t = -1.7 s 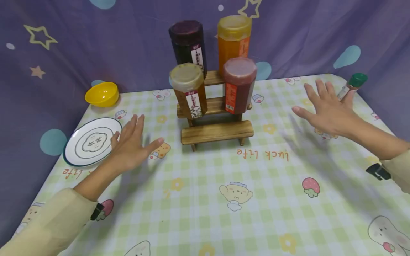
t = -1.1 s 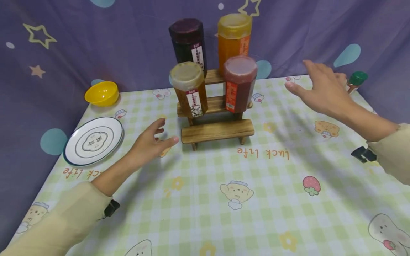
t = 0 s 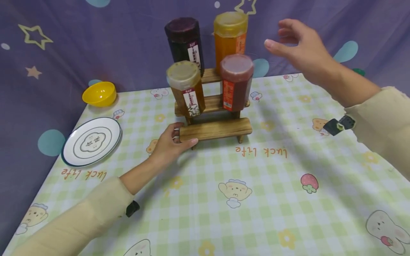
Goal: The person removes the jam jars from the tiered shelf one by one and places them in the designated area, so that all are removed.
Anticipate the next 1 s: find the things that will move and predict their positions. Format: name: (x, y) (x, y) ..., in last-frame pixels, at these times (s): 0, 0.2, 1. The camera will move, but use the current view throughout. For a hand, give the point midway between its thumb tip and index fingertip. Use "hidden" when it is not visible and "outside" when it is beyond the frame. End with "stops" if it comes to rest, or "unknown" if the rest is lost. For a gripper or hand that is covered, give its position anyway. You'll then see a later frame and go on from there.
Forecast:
right hand: (269, 34) (262, 31) (239, 19)

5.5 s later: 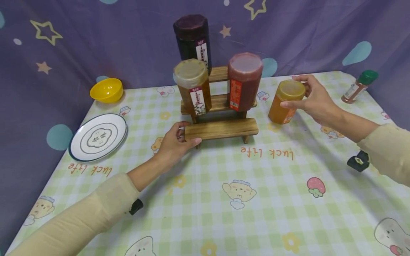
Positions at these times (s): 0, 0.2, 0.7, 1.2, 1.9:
right hand: (282, 92) (282, 92) (285, 69) (277, 39) (246, 21)

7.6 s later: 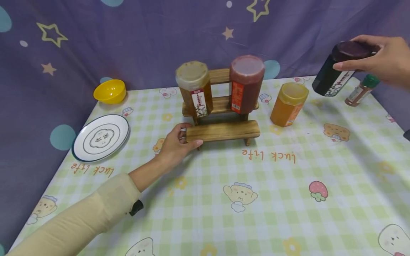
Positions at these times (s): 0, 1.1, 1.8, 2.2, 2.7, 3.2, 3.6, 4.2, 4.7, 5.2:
dark purple jam jar: (340, 69) (326, 98) (328, 100) (326, 107) stops
right hand: (339, 55) (323, 85) (324, 87) (326, 82) (321, 63) (294, 63) (279, 58) (251, 63) (237, 72) (236, 73)

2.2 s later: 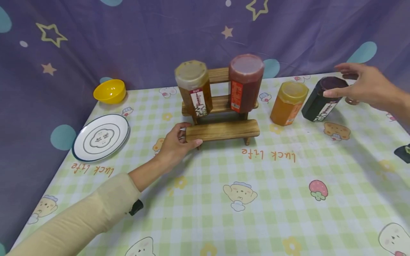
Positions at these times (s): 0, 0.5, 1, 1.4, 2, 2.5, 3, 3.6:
right hand: (326, 80) (321, 61) (293, 62) (278, 57) (250, 62) (237, 71) (235, 72) (240, 73)

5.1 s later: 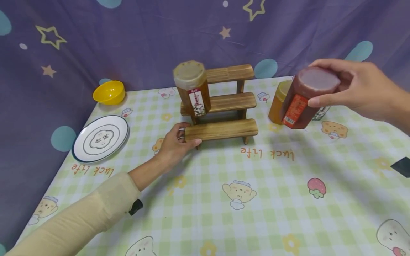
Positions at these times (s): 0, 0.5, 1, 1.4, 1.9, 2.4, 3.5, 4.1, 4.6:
red jam jar: (307, 98) (306, 114) (297, 125) (293, 129) (291, 131) stops
right hand: (306, 88) (305, 104) (294, 115) (289, 121) (287, 124) (288, 125) (299, 107) (283, 76) (252, 59)

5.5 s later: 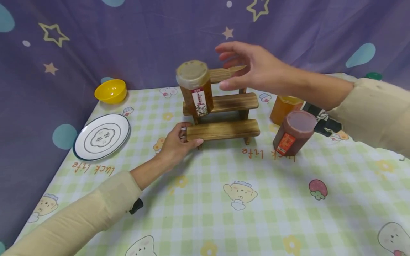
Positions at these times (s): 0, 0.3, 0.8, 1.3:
right hand: (213, 68) (203, 68) (186, 71) (181, 77)

